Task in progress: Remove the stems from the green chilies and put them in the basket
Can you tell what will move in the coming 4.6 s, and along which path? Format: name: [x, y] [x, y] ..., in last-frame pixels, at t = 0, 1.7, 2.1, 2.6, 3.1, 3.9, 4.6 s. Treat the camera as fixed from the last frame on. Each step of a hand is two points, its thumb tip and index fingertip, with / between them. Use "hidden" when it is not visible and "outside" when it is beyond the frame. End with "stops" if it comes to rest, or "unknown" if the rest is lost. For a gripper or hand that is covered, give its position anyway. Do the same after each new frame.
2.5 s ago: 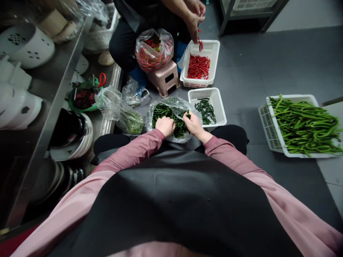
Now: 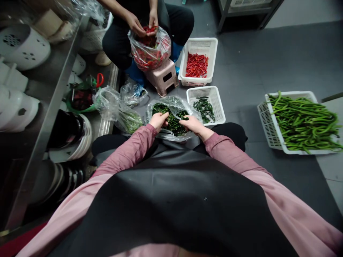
handful of green chilies: [184, 118] [197, 113] [190, 118] [183, 121] [183, 123] [195, 114] [183, 118]
left hand: [171, 115]/[169, 118] [189, 131]/[189, 132] [181, 119]/[178, 121] [179, 114]/[178, 119] [175, 121]/[173, 122] [184, 136]/[182, 138] [173, 114]/[175, 114]
right hand: [179, 123]/[180, 125] [189, 112]/[192, 113] [181, 122]/[183, 123] [176, 127]/[179, 126] [179, 127]/[182, 127] [188, 116]/[191, 117] [177, 124]/[180, 117]

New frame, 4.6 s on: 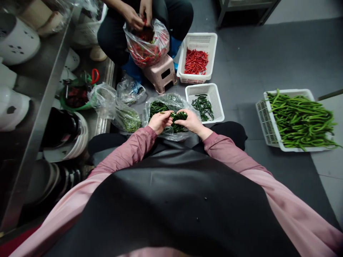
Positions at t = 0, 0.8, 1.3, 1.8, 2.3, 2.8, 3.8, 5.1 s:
handful of green chilies: [182, 116] [182, 122] [181, 120] [184, 114] [207, 94] hidden hidden hidden
left hand: [171, 112]/[173, 112] [170, 105]/[172, 108] [172, 111]/[170, 117] [179, 122]/[176, 126] [174, 116]/[170, 125] [168, 141]/[168, 139] [177, 126]/[172, 127] [171, 134]/[171, 135]
right hand: [175, 122]/[178, 115] [174, 123]/[176, 121] [177, 126]/[177, 123] [178, 117]/[176, 115] [199, 97]/[200, 94] [197, 95]/[195, 94] [186, 126]/[185, 124] [178, 131]/[179, 131]

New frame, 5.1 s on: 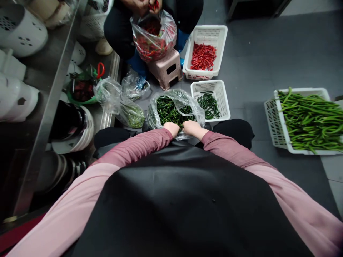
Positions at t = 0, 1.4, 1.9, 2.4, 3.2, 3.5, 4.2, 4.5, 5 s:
handful of green chilies: hidden hidden hidden hidden [177, 129] [181, 125] [194, 115] [190, 113] [185, 116]
left hand: [176, 131]/[175, 133] [148, 136]/[146, 137] unknown
right hand: [183, 129]/[184, 128] [167, 133]/[169, 132] [171, 139]/[171, 139] [188, 132]/[187, 130] [173, 123]/[175, 129] [175, 129]/[178, 128] [188, 119]/[192, 117] [184, 119]/[189, 118] [181, 120]/[180, 113]

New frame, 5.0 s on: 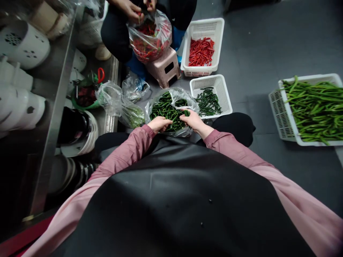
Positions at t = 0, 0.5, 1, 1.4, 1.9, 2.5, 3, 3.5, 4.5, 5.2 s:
handful of green chilies: [185, 114] [181, 118] [184, 116] [178, 112] [189, 106] [186, 117] [182, 115] [189, 111] [192, 110] [189, 109]
left hand: [173, 122]/[168, 123] [174, 118]/[173, 120] [174, 114]/[172, 119] [172, 122]/[174, 119] [178, 118]/[177, 118] [173, 124]/[169, 125] [176, 110]/[175, 117] [180, 119]/[177, 121] [182, 126]/[183, 127] [171, 105]/[170, 107]
right hand: [180, 118]/[180, 110] [174, 121]/[177, 120] [177, 118]/[181, 119] [175, 116]/[175, 113] [181, 105]/[183, 107] [180, 113]/[185, 113] [173, 117]/[177, 117] [181, 108]/[181, 108] [186, 112]/[186, 108] [181, 112]/[184, 110]

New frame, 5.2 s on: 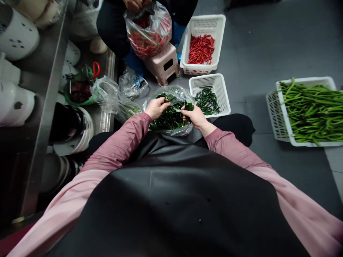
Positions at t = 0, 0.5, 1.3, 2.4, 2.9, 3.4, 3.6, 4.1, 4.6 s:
handful of green chilies: [188, 108] [180, 112] [183, 112] [186, 108] [179, 112] [177, 119] [178, 116] [181, 113] [180, 116]
left hand: [170, 104]/[169, 105] [177, 108]/[172, 112] [177, 110]/[176, 114] [178, 111]/[172, 117] [172, 110]/[170, 115] [172, 98]/[171, 107] [164, 97]/[167, 102] [175, 113]/[172, 117] [171, 113]/[171, 114]
right hand: [181, 112]/[183, 109] [174, 117]/[176, 115] [178, 107]/[176, 107] [180, 104]/[180, 105] [176, 113]/[176, 110] [169, 121]/[172, 118] [170, 119]/[173, 117] [173, 117]/[175, 115] [173, 118]/[174, 117]

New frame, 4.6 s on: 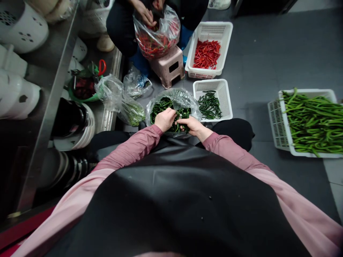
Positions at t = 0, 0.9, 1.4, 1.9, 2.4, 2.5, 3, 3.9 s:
handful of green chilies: [183, 119] [227, 80] hidden hidden hidden hidden hidden hidden
handful of green chilies: hidden hidden hidden [185, 112] [201, 108] [203, 112] [190, 109] [203, 113]
left hand: [175, 115]/[175, 116] [170, 118]/[170, 118] [182, 123]/[180, 124] [185, 116]/[181, 120] [186, 122]/[185, 123] [185, 117]/[185, 118] [186, 114]/[185, 120] [187, 125]/[183, 125]
right hand: [177, 120]/[178, 120] [218, 82]/[216, 84] [196, 100]/[196, 98] [183, 109]/[182, 113] [199, 101]/[201, 100] [195, 104]/[197, 103] [185, 106]/[187, 111] [200, 98]/[203, 106]

